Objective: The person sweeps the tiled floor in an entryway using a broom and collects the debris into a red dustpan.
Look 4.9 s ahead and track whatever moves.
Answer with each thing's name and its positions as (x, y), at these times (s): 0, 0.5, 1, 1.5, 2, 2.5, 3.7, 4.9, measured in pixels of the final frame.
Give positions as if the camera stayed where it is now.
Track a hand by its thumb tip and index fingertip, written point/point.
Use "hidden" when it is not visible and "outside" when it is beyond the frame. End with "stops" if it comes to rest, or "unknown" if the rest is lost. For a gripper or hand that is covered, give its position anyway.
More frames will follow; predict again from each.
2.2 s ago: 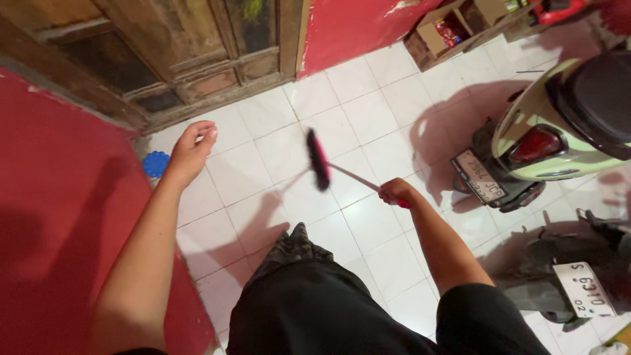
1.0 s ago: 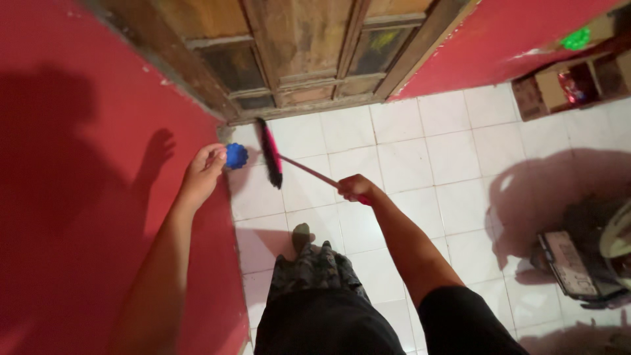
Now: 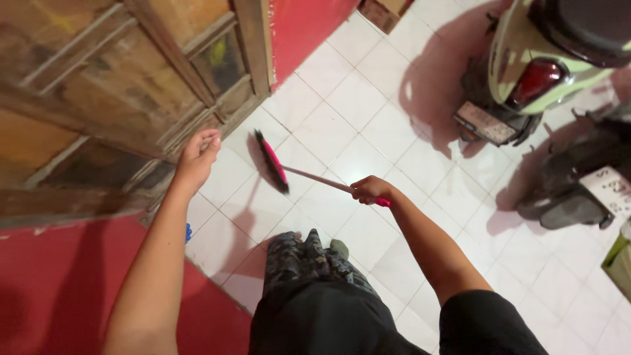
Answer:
pink broom with black bristles and gray handle: (304, 175) (359, 146) (287, 167) (356, 93) (363, 109) (412, 90) (340, 74) (418, 56)
left hand: (218, 141)/(218, 134) (229, 136)/(229, 130) (229, 118)/(228, 112) (244, 83)/(242, 79) (300, 45)/(297, 43) (339, 31)/(336, 32) outside outside
right hand: (356, 194)/(352, 191) (381, 187)/(378, 186) (335, 184)/(328, 179) (375, 126)/(376, 130) (408, 131)/(405, 135) (428, 136)/(425, 133) (380, 102)/(375, 101) (418, 98)/(415, 97)

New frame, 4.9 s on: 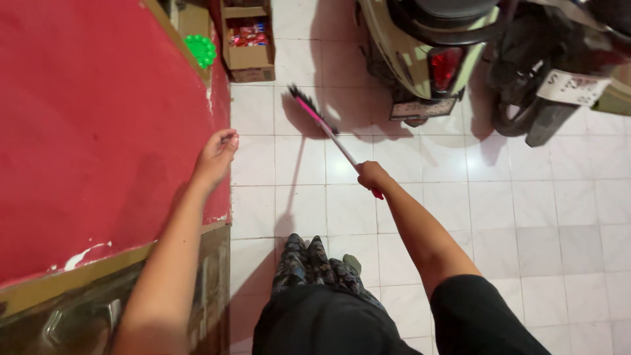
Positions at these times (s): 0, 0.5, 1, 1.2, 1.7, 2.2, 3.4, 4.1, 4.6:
pink broom with black bristles and gray handle: (333, 138) (409, 193) (386, 201) (399, 199) (487, 334) (432, 303) (367, 216) (405, 257) (380, 226)
left hand: (236, 139)/(235, 133) (318, 122)/(318, 116) (354, 155)/(350, 147) (388, 166)/(384, 156) (454, 234)/(448, 220) (446, 261)/(442, 246) (318, 157)/(316, 150) (353, 147)/(354, 142) (387, 178)/(388, 172)
right hand: (366, 179)/(361, 174) (437, 238)/(438, 243) (396, 237)/(397, 239) (420, 257)/(415, 251) outside (431, 333)/(433, 336) (373, 247)/(371, 249) (407, 306)/(408, 311) (378, 286)/(375, 281)

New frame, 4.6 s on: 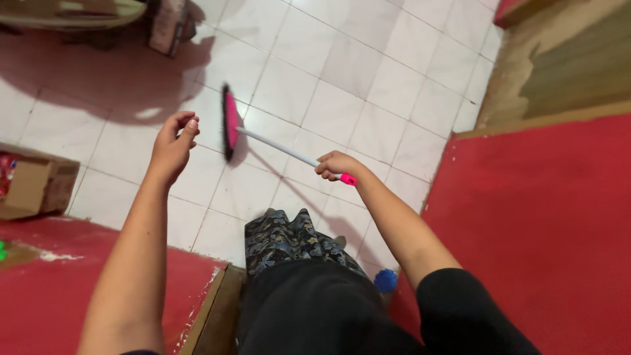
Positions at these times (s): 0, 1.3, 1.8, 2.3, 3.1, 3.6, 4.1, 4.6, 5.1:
pink broom with black bristles and gray handle: (266, 141) (421, 188) (463, 233) (427, 193) (417, 181) (459, 186) (372, 108) (425, 183) (416, 282)
left hand: (194, 123)/(193, 115) (429, 149)/(421, 138) (444, 156)/(432, 145) (450, 151)/(439, 138) (444, 145)/(433, 133) (430, 92)/(425, 89) (373, 48)/(369, 45) (448, 84)/(443, 82) (503, 174)/(497, 170)
right hand: (320, 170)/(316, 170) (453, 244)/(445, 236) (462, 260)/(461, 262) (453, 244)/(445, 235) (432, 228)/(427, 220) (442, 220)/(443, 221) (389, 162)/(384, 156) (413, 227)/(410, 221) (396, 304)/(393, 306)

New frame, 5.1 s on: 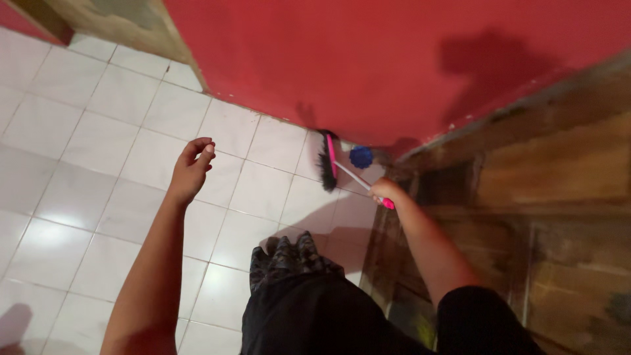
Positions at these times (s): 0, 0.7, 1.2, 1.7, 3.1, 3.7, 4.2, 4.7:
pink broom with black bristles and gray handle: (347, 172) (367, 204) (335, 181) (208, 139) (338, 193) (290, 176) (207, 145) (238, 116)
left hand: (212, 146)/(212, 140) (259, 178)/(256, 171) (206, 175)/(205, 165) (105, 143)/(111, 138) (249, 120)/(252, 117) (184, 121)/(188, 119) (75, 121)/(83, 117) (31, 139)/(39, 138)
right hand: (368, 194)/(370, 196) (389, 224)/(387, 227) (367, 203)/(365, 203) (250, 162)/(249, 161) (342, 226)/(342, 230) (299, 209)/(303, 212) (261, 175)/(259, 174) (268, 133)/(271, 134)

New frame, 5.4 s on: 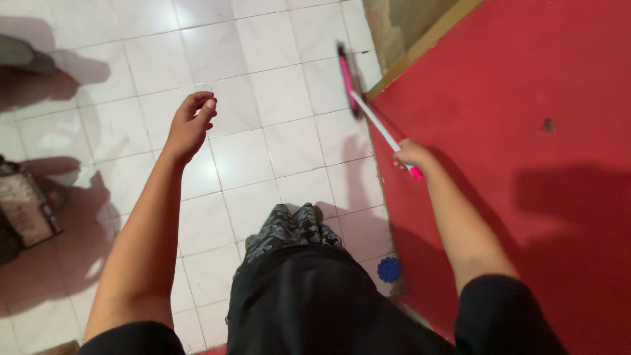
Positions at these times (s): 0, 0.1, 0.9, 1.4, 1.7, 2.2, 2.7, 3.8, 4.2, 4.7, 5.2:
pink broom with black bristles and gray handle: (367, 110) (371, 117) (241, 149) (219, 201) (143, 224) (189, 192) (122, 226) (271, 135) (374, 123) (285, 124) (327, 93)
left hand: (212, 101)/(212, 95) (202, 111)/(202, 104) (61, 214)/(68, 202) outside outside outside outside (156, 113)/(159, 105) (210, 82)/(213, 76) (177, 90)/(178, 85) (118, 74)/(124, 69)
right hand: (397, 158)/(395, 158) (388, 160)/(388, 160) (291, 171)/(291, 172) (241, 211)/(248, 211) (189, 222)/(191, 217) (214, 209)/(220, 212) (191, 225)/(188, 216) (322, 169)/(319, 167) (388, 163)/(388, 165) (314, 152)/(315, 153) (345, 130)/(347, 130)

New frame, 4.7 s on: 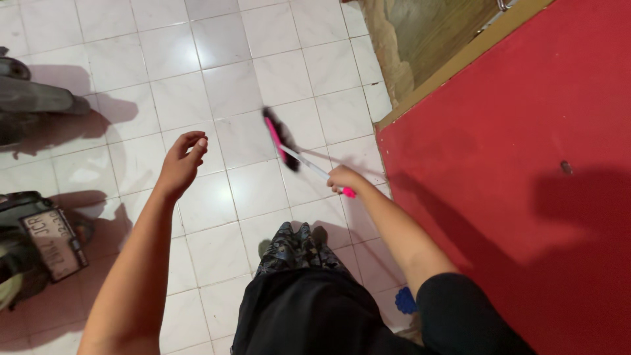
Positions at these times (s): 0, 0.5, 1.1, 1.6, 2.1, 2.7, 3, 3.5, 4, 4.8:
pink broom with black bristles and gray handle: (300, 159) (339, 130) (198, 160) (187, 124) (161, 167) (185, 114) (292, 96) (274, 98) (337, 66) (311, 60)
left hand: (205, 140)/(205, 134) (153, 128)/(157, 122) (42, 167)/(47, 161) outside outside outside/(7, 122) (45, 74)/(56, 70) (109, 45)/(116, 45) outside outside
right hand: (328, 185)/(329, 186) (358, 164)/(360, 164) (225, 178)/(226, 178) (230, 136)/(233, 136) (185, 184)/(186, 183) (242, 130)/(243, 129) (316, 126)/(321, 128) (297, 122)/(299, 124) (371, 106)/(369, 105) (359, 101)/(353, 96)

